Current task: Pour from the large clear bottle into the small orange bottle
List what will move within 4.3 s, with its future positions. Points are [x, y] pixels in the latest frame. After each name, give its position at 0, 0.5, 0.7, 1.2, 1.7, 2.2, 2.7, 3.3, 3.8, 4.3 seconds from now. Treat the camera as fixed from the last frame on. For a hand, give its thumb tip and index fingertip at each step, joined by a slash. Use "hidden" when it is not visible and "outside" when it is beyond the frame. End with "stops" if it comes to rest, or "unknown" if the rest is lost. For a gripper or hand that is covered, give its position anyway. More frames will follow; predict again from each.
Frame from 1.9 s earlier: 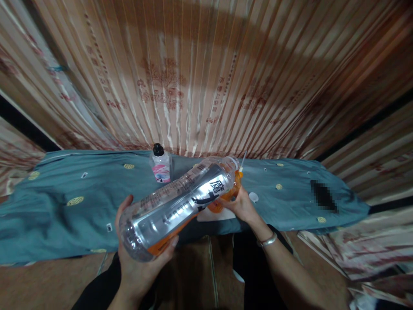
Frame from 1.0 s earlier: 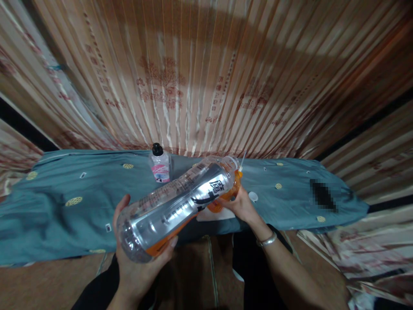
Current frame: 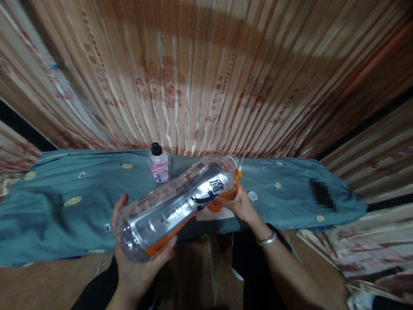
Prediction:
left hand: [173, 231]/[125, 195] [172, 230]/[126, 195] [173, 231]/[125, 196] [173, 230]/[125, 195] [173, 230]/[124, 195] [172, 229]/[124, 196] [173, 230]/[122, 196] [171, 230]/[133, 197] [171, 231]/[122, 196] [173, 230]/[128, 196]

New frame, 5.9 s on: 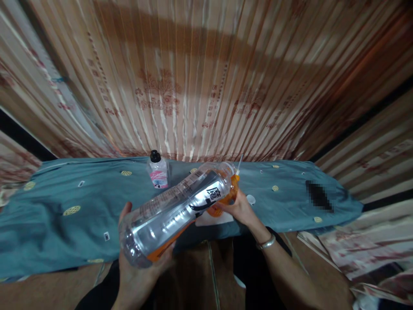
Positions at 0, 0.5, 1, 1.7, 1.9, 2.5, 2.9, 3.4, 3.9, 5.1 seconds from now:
left hand: [174, 233]/[129, 202] [174, 231]/[125, 201] [174, 234]/[123, 203] [173, 236]/[130, 204] [176, 237]/[137, 206] [178, 235]/[132, 207] [171, 230]/[131, 207] [180, 237]/[133, 208] [164, 226]/[134, 207] unknown

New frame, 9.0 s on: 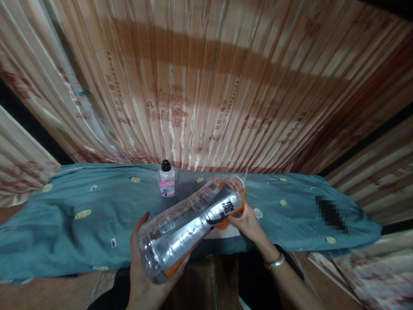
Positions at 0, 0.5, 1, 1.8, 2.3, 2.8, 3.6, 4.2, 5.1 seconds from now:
left hand: [181, 248]/[145, 216] [165, 229]/[143, 216] [167, 234]/[143, 217] [168, 231]/[144, 216] [175, 239]/[144, 217] [172, 237]/[145, 215] [191, 247]/[148, 215] [196, 251]/[150, 213] [198, 249]/[147, 212]

